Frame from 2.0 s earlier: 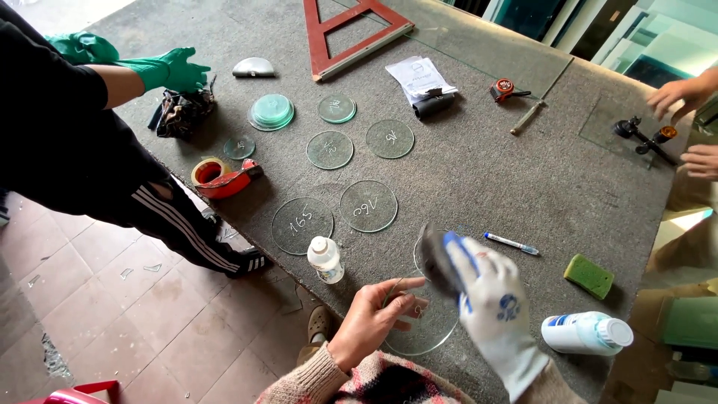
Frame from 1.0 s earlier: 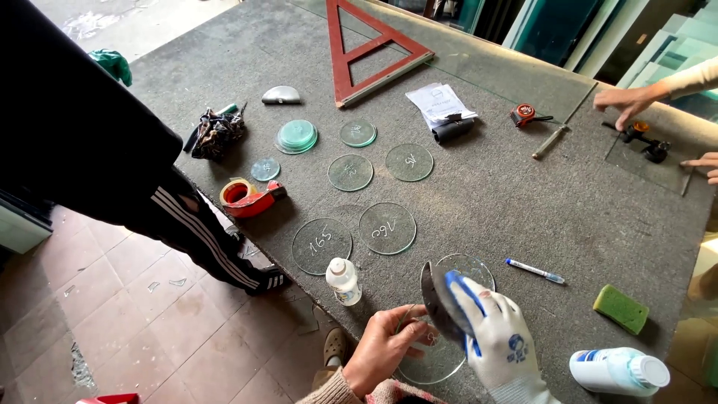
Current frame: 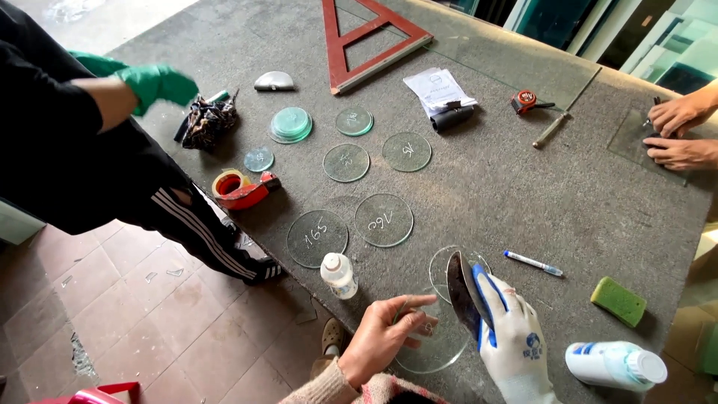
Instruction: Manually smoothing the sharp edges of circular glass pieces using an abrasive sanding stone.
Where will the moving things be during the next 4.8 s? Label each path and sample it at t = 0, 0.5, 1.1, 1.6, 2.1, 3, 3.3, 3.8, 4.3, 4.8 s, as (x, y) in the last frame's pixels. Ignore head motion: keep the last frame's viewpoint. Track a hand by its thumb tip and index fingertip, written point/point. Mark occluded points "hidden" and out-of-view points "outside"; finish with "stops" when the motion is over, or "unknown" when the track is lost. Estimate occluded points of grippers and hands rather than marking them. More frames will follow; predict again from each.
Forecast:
half-round sanding stone: (462, 293) (451, 291) (446, 292) (465, 291) (471, 298) (471, 295) (473, 293) (462, 288) (451, 289) (451, 274)
right hand: (489, 315)/(479, 273) (481, 313)/(467, 270) (478, 309)/(462, 268) (487, 309)/(480, 268) (490, 316)/(485, 279) (491, 314)/(485, 275) (493, 313)/(489, 273) (486, 303)/(481, 266) (478, 304)/(469, 268) (471, 290)/(463, 253)

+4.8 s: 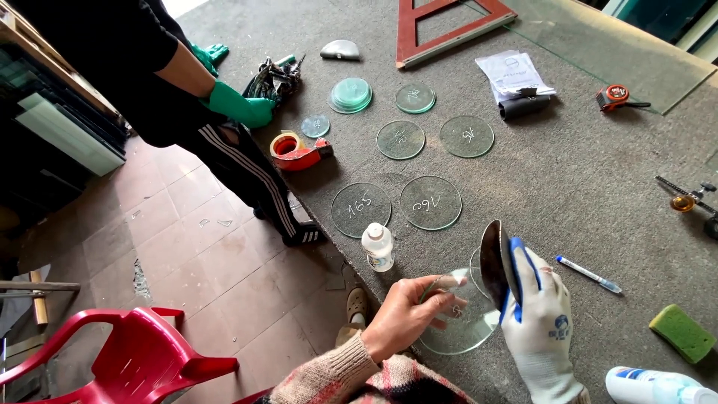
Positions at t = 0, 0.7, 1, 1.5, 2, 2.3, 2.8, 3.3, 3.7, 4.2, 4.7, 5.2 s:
half-round sanding stone: (495, 264) (483, 283) (481, 280) (499, 270) (490, 263) (490, 262) (483, 267) (465, 274) (497, 266) (493, 265) (487, 269) (475, 277)
right hand: (514, 284)/(512, 244) (512, 306)/(508, 260) (505, 301)/(508, 260) (521, 298)/(519, 254) (512, 293)/(506, 246) (504, 288)/(505, 243) (513, 295)/(504, 247) (502, 297)/(494, 252) (513, 293)/(514, 251) (512, 289)/(510, 250) (511, 284)/(504, 248) (506, 290)/(495, 254)

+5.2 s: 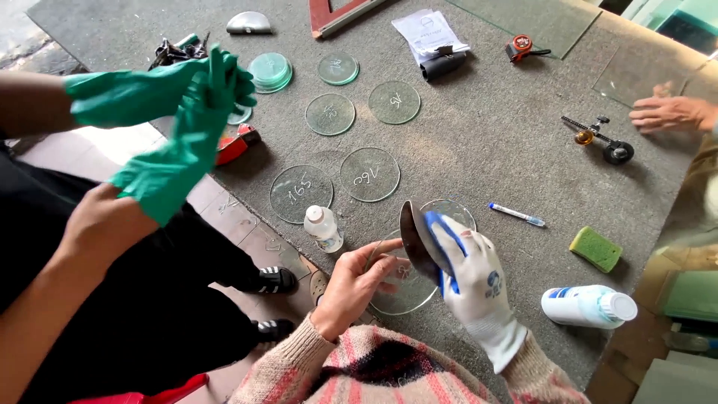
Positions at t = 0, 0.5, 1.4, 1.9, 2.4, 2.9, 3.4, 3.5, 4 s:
clear round glass disc: (399, 273) (403, 275) (403, 262) (408, 264) (416, 271) (413, 274) (416, 271) (416, 270) (408, 254)
half-round sanding stone: (417, 241) (427, 233) (433, 238) (446, 240) (469, 238) (463, 247) (460, 243) (462, 241) (446, 243)
left hand: (396, 260)/(407, 239) (398, 259)/(410, 240) (393, 251)/(405, 230) (397, 250)/(409, 231) (402, 254)/(416, 236) (399, 255)/(415, 239) (400, 249)/(412, 235) (401, 246)/(415, 232) (396, 254)/(409, 239)
right hand: (447, 247)/(432, 216) (454, 250)/(441, 210) (462, 249)/(448, 215) (475, 250)/(462, 214) (485, 254)/(485, 215) (481, 261)/(479, 226) (472, 257)/(475, 225) (475, 254)/(479, 225) (459, 255)/(458, 230)

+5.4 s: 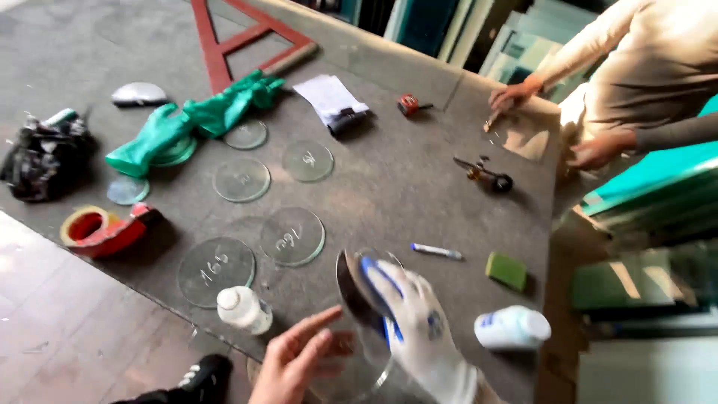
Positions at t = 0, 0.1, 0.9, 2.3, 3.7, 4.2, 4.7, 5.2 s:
clear round glass disc: (342, 353) (343, 349) hidden (349, 363) (345, 345) (336, 280) (340, 295) (347, 303)
half-round sanding stone: (358, 292) (349, 300) (351, 290) (351, 304) (351, 298) (341, 235) (348, 253) (363, 250)
left hand: (328, 335)/(338, 309) (331, 333)/(341, 310) (324, 328)/(334, 308) (334, 336)/(343, 316) (338, 323)/(344, 304) (332, 253)/(339, 241) (334, 274)/(341, 260) (342, 284)/(351, 270)
right hand: (393, 310)/(368, 266) (390, 324)/(364, 277) (377, 304)/(363, 266) (390, 319)/(363, 275) (382, 305)/(354, 271) (371, 248)/(347, 211) (377, 260)/(355, 228) (397, 264)/(372, 230)

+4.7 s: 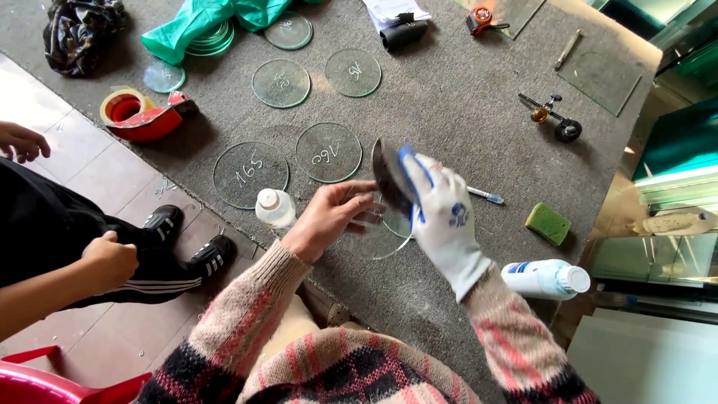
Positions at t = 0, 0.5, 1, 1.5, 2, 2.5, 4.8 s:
clear round glass disc: (376, 221) (383, 230) (387, 250) (388, 258) (387, 269) (374, 265) hidden
half-round sanding stone: (392, 178) (409, 178) (424, 210) (418, 220) (412, 231) (419, 225) hidden
left hand: (373, 198)/(381, 186) (381, 210)/(392, 197) (386, 228)/(398, 211) (383, 232)/(400, 218) (383, 244)/(398, 230) (367, 242)/(383, 227) unknown
right hand: (421, 192)/(405, 153) (441, 199)/(424, 157) (449, 224)/(438, 186) (450, 236)/(437, 195) (446, 250)/(430, 205) (442, 230)/(437, 193) unknown

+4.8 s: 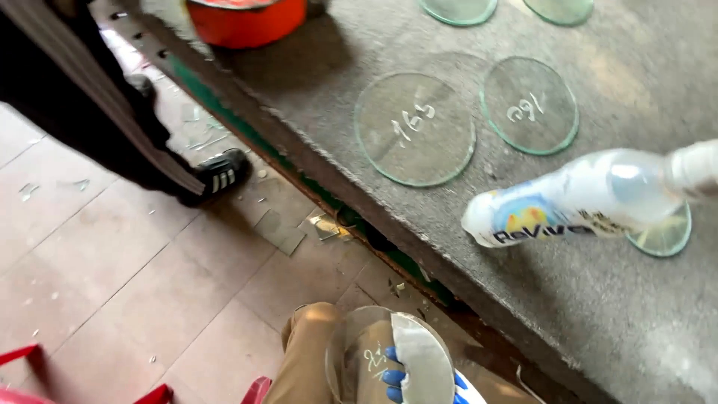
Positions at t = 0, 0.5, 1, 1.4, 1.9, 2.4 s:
clear round glass disc: hidden hidden (601, 305) (631, 275) stops
half-round sanding stone: hidden hidden (690, 337) outside (344, 271) (278, 261)
Revive plastic water bottle: (578, 200) (578, 200) (578, 200) (568, 190) (248, 271) (172, 272)

